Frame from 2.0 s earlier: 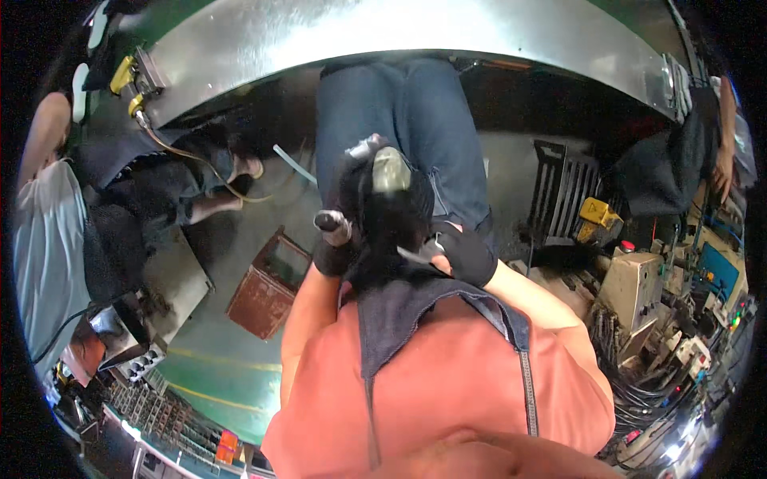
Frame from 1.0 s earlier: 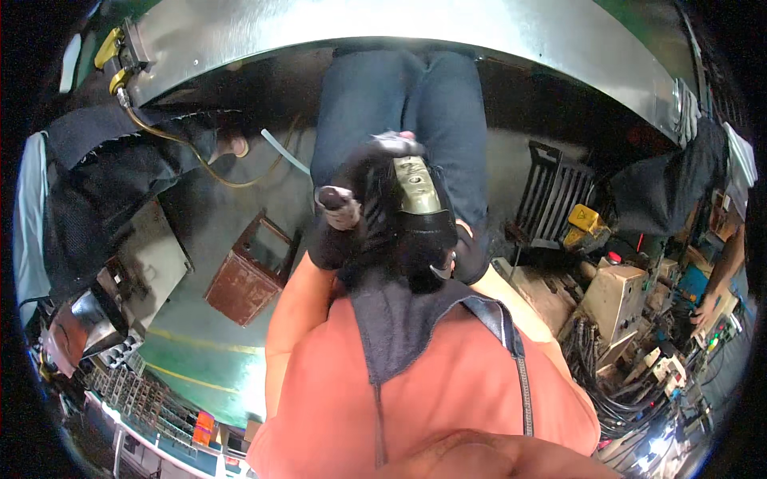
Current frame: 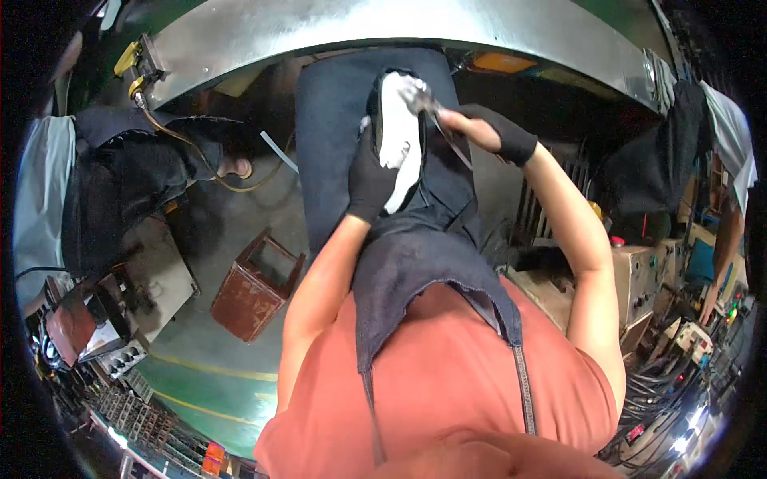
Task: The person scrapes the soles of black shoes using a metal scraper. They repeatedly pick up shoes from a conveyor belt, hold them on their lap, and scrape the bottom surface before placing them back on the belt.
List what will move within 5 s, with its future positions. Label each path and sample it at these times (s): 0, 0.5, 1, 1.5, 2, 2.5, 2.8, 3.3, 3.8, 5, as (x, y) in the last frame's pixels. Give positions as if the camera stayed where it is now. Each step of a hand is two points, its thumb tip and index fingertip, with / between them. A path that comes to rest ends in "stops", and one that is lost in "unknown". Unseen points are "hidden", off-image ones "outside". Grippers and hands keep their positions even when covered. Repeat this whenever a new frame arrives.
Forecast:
metal scraper pliers: (434, 113) (461, 144) (430, 160) (427, 149) (448, 148) (449, 140) (436, 148) (427, 153) (479, 155) (417, 150)
black shoe with white sole: (397, 138) (420, 128) (401, 138) (409, 122) (405, 125) (406, 123) (406, 123) (407, 124) (381, 163) (388, 119)
left hand: (404, 146)/(371, 119) (419, 113)/(393, 84) (384, 170)/(377, 152) (407, 165)/(380, 153) (415, 180)/(364, 149) (408, 180)/(363, 147) (403, 179)/(365, 145) (402, 179)/(363, 144) (353, 195)/(325, 150) (382, 143)/(352, 122)
right hand: (438, 114)/(437, 136) (468, 138)/(483, 160) (439, 168)/(445, 175) (443, 169)/(450, 170) (443, 165)/(445, 174) (443, 162)/(438, 170) (441, 167)/(446, 183) (436, 173)/(439, 181) (481, 172)/(470, 187) (438, 160)/(451, 154)

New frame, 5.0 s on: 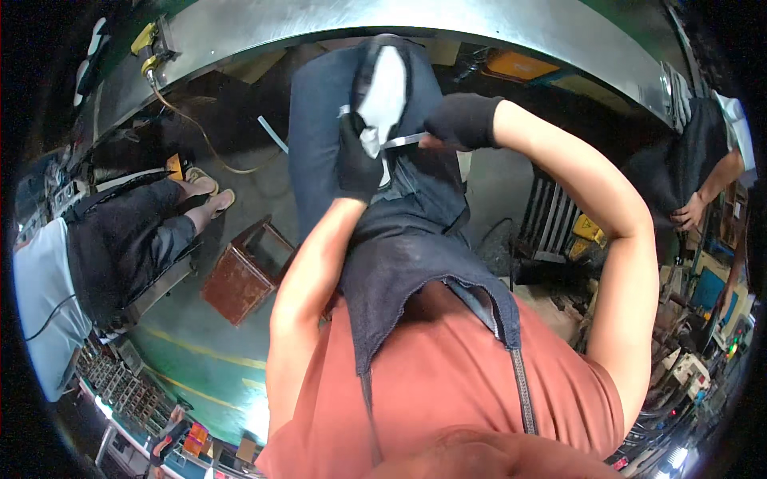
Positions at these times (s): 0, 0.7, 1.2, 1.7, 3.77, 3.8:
metal scraper pliers: (407, 140) (419, 111) (394, 140) (429, 94) (432, 131) (435, 137)
black shoe with white sole: (381, 108) (400, 112) (396, 106) (400, 114) outside outside
left hand: (375, 132)/(347, 110) (392, 115)/(386, 91) (399, 120)/(378, 84) (404, 102)/(388, 88) outside (279, 14)/outside
right hand: (427, 151)/(444, 147) (428, 122)/(446, 123) (429, 141)/(450, 128) (447, 115)/(455, 134) (442, 107)/(425, 133) (445, 111)/(427, 137)

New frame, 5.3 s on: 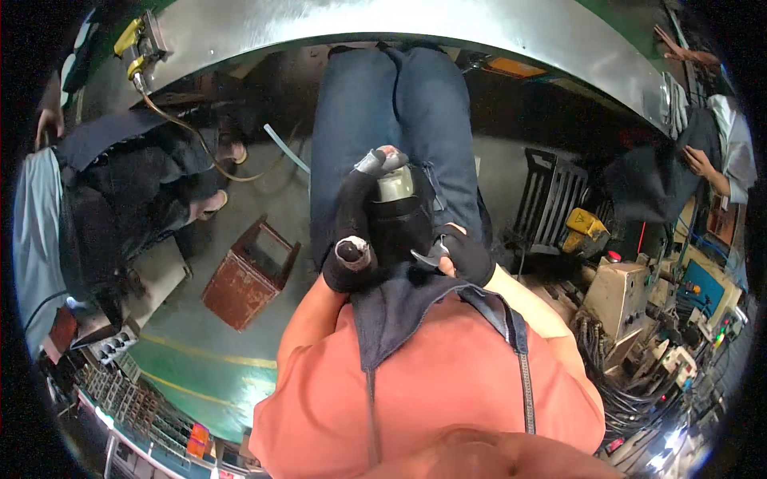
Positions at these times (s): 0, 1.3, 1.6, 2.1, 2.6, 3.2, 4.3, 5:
metal scraper pliers: (431, 257) (448, 254) (452, 163) (452, 115) (459, 137) (444, 168) (445, 150) (455, 150)
black shoe with white sole: (399, 216) (405, 184) (400, 127) (415, 132) (429, 130) (418, 138) (421, 123) (426, 126)
left hand: (416, 216)/(389, 159) (358, 137)/(405, 128) (368, 109)/(385, 104) (413, 140)/(392, 112) (427, 115)/(406, 88) (395, 178)/(388, 158) (422, 181)/(396, 156) (417, 183)/(380, 144)
right hand: (434, 264)/(433, 245) (433, 234)/(435, 213) (447, 188)/(447, 174) (459, 121)/(452, 139) (471, 138)/(476, 157) (450, 181)/(455, 191) (451, 176)/(448, 187) (459, 170)/(456, 185)

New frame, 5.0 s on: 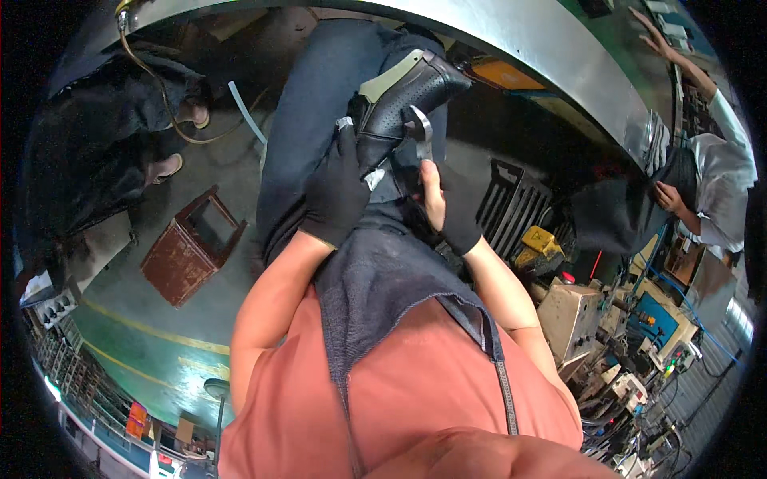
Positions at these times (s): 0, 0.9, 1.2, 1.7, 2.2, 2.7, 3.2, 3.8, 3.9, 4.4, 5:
metal scraper pliers: (424, 141) (470, 161) (471, 164) (400, 146) (362, 187) (416, 117) (397, 142) (399, 129) (351, 196) (414, 130) (407, 106)
black shoe with white sole: (398, 110) (366, 131) (400, 99) (392, 109) (361, 91) (400, 105) (395, 105) (364, 83) (368, 91) (387, 103) (387, 104)
left hand: (376, 169)/(344, 120) (335, 171)/(319, 117) (388, 107)/(373, 71) (369, 154)/(351, 116) (346, 120)/(337, 90) (401, 143)/(370, 84) (388, 160)/(348, 109) (360, 106)/(328, 78) (369, 107)/(333, 75) (381, 97)/(375, 73) (377, 86)/(378, 72)
right hand: (425, 162)/(418, 178) (465, 178)/(453, 194) (476, 176)/(457, 193) (412, 158)/(434, 145) (381, 195)/(401, 179) (432, 138)/(447, 136) (411, 158)/(436, 155) (415, 146)/(434, 140) (377, 201)/(392, 188) (425, 152)/(434, 155) (420, 121)/(436, 118)

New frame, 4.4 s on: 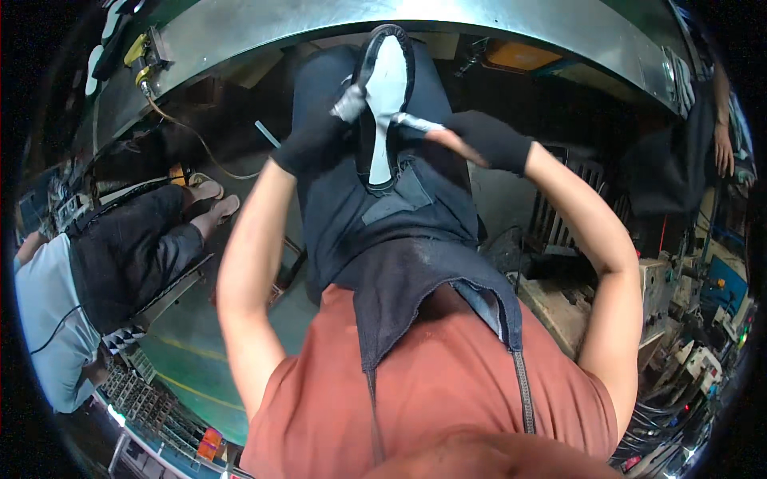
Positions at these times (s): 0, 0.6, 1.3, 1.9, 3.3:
metal scraper pliers: (417, 123) (408, 104) (439, 111) (443, 138) (416, 102)
black shoe with white sole: (385, 105) (387, 106) (381, 115) (381, 116) outside
left hand: (373, 101)/(368, 83) (371, 93)/(372, 81) (357, 87)/(365, 78) (392, 137)/(372, 91) outside
right hand: (430, 140)/(446, 143) (423, 114)/(441, 108) (450, 125)/(465, 138) (448, 151)/(435, 169) (423, 79)/(408, 108)

